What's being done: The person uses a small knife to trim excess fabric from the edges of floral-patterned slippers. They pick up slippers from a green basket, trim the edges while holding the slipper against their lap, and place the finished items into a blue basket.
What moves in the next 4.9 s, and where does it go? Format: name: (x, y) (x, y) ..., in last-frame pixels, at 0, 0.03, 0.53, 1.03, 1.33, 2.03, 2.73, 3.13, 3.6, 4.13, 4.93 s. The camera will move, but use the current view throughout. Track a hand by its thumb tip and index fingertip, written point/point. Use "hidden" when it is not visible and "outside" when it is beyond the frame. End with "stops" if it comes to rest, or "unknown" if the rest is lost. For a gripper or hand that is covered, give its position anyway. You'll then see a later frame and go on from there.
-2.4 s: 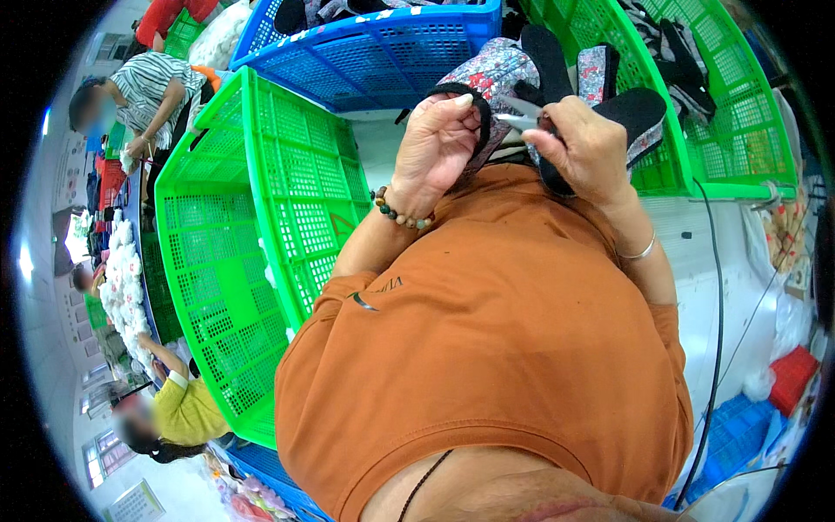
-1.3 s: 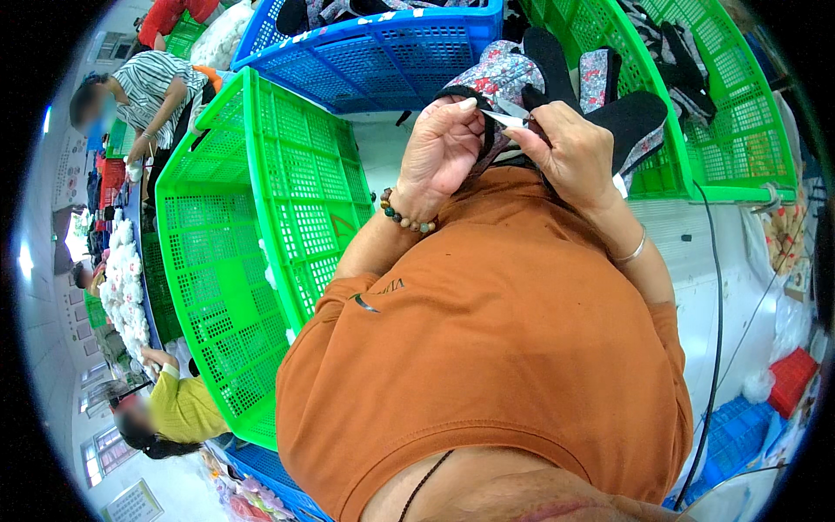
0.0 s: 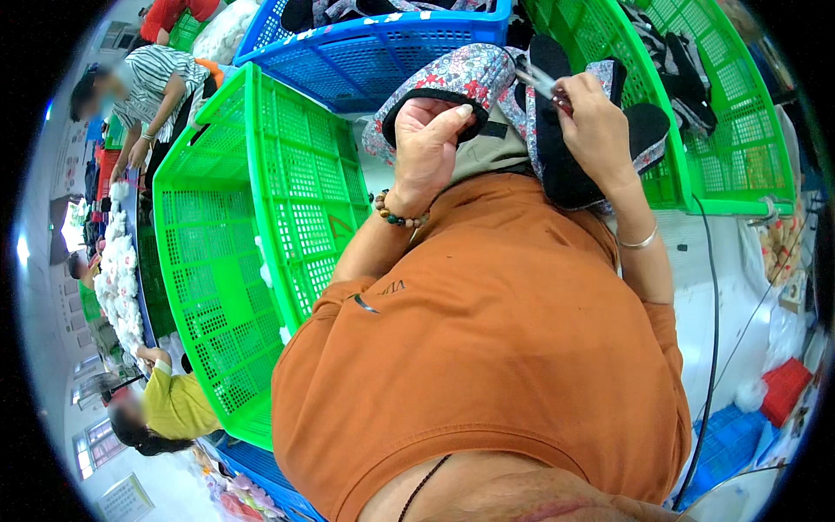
small metal thread snips: (543, 82) (551, 81) (550, 91) (553, 92) (529, 128) (568, 97) (542, 115) (528, 120) (541, 79) (512, 97) (493, 148)
floral slipper with black sole: (446, 89) (445, 88) (479, 116) (486, 114) (487, 94) (487, 113) (471, 105) (473, 88) (484, 107) (450, 103) (437, 101)
left hand: (463, 108)/(463, 89) (462, 108)/(463, 89) (466, 131)/(480, 116) (478, 116)/(490, 102) (475, 112)/(486, 96) (498, 121)/(498, 100) (477, 184)/(502, 129) (472, 111)/(460, 78) (467, 131)/(466, 97) (422, 104)/(461, 79) (400, 89)/(433, 72)
right hand: (552, 101)/(560, 91) (554, 98)/(561, 87) (531, 102)/(531, 94) (535, 108)/(556, 108) (521, 146)/(555, 141) (561, 110)/(572, 120) (510, 159)/(527, 91) (508, 143)/(532, 123) (528, 94)/(562, 88) (507, 118)/(532, 113) (500, 156)/(526, 145)

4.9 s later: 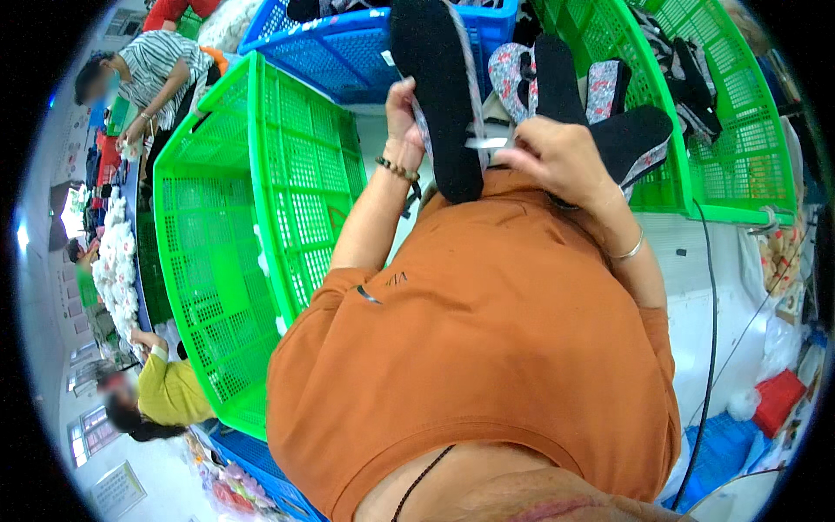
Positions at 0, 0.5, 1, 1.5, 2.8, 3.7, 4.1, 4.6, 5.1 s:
small metal thread snips: (496, 142) (501, 139) (525, 126) (551, 112) (566, 85) (507, 45) (510, 44) (532, 46) (635, 73)
floral slipper with black sole: (441, 94) (449, 111) (482, 99) (475, 108) (496, 114) (479, 100) (473, 102) (467, 78) hidden
left hand: (404, 80)/(439, 64) (406, 73)/(444, 67) (431, 87)/(450, 71) (440, 75)/(452, 76) (493, 104)/(512, 55) (458, 58)/(458, 47) (433, 46)/(456, 52) (412, 4)/(421, 0) outside
right hand: (502, 151)/(528, 142) (480, 156)/(494, 151) (535, 116)/(527, 111) (503, 147)/(558, 80) (539, 97)/(549, 52) (491, 74)/(498, 70) (493, 66)/(490, 73) (531, 77)/(508, 58) (614, 85)/(604, 72)

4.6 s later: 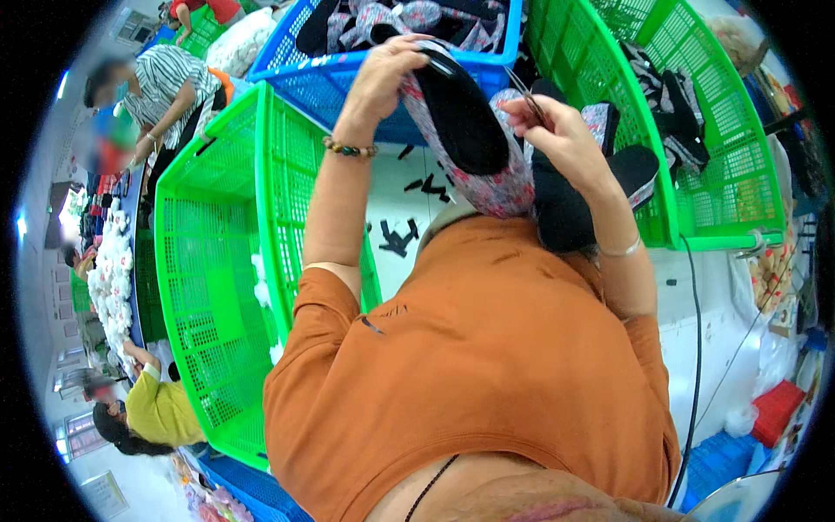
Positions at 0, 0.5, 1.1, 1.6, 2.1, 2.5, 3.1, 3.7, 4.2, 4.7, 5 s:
small metal thread snips: (528, 99) (623, 120) (616, 137) (606, 142) (607, 140) (639, 152) (655, 153) (626, 126) (579, 135) (528, 152) (520, 175)
floral slipper with black sole: (598, 196) (598, 196) (598, 196) (598, 196) (598, 196) (592, 201) (605, 201) (544, 149) (504, 160) (451, 182) (449, 202)
left hand: (418, 53)/(427, 49) outside outside outside (525, 390)/(606, 310) (529, 170)/(515, 174) (621, 201)/(615, 161) (484, 187)/(521, 151) (497, 159)/(501, 136) (458, 179)/(443, 166) (455, 190)/(461, 179)
right hand: (527, 129)/(506, 111) (603, 133)/(594, 121) (595, 144)/(585, 136) (584, 144)/(574, 138) (592, 144)/(582, 138) (637, 153)/(638, 156) (653, 160)/(652, 175) (581, 139)/(590, 109) (512, 160)/(540, 126) (527, 172)/(537, 155) (521, 192)/(539, 178)

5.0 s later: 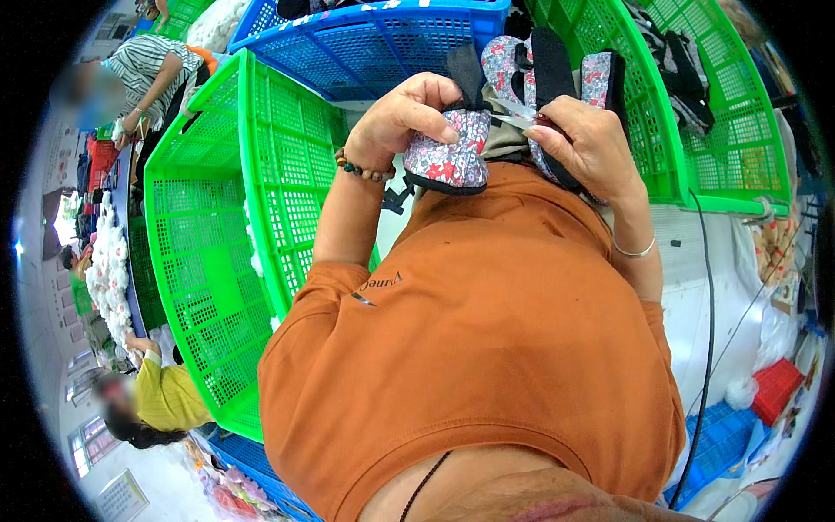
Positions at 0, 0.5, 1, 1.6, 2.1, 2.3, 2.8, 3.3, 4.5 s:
small metal thread snips: (524, 117) (526, 123) (523, 130) (530, 129) (529, 129) (533, 131) (531, 127) (540, 137) (555, 114)
floral slipper with black sole: (446, 146) (447, 148) (453, 156) (462, 160) (467, 160) (468, 161) (466, 160) (474, 169) (500, 146)
left hand: (453, 133)/(460, 122) (455, 134)/(463, 125) (468, 140)/(474, 133) (483, 140)/(488, 139) (486, 144)/(488, 143) (490, 145)/(494, 144) (490, 143)/(508, 138) (509, 163)/(507, 149) (497, 162)/(503, 132)
right hand: (527, 134)/(546, 121) (534, 139)/(549, 127) (523, 141)/(549, 128) (529, 144)/(558, 128) (530, 141)/(556, 125) (531, 145)/(559, 128) (529, 141)/(557, 133) (542, 150)/(568, 133) (553, 137)/(572, 126)

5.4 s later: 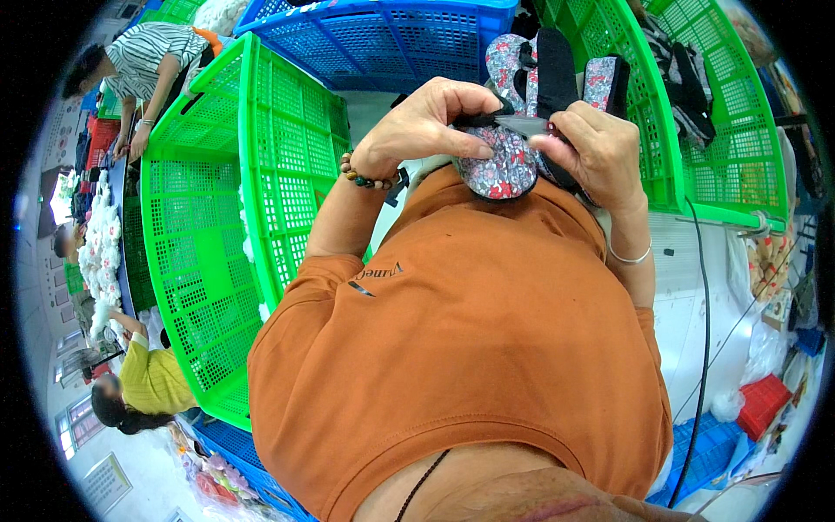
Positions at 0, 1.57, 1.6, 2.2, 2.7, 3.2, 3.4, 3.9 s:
small metal thread snips: (532, 125) (532, 69) (535, 69) (545, 57) (526, 102) (525, 108) (566, 68) (533, 127)
floral slipper with black sole: (496, 149) (465, 115) (465, 114) (466, 120) (449, 156) (454, 158) stops
left hand: (492, 157)/(507, 132) (494, 53)/(513, 39) (492, 53)/(508, 40) (484, 80)/(494, 77) (473, 116)/(495, 109) (487, 118)/(503, 113) stops
right hand: (530, 143)/(557, 127) (521, 84)/(540, 55) (525, 82)/(536, 56) (521, 94)/(519, 81) (513, 119)/(511, 120) (504, 113)/(509, 103) (540, 87)/(537, 89) (531, 140)/(553, 140)

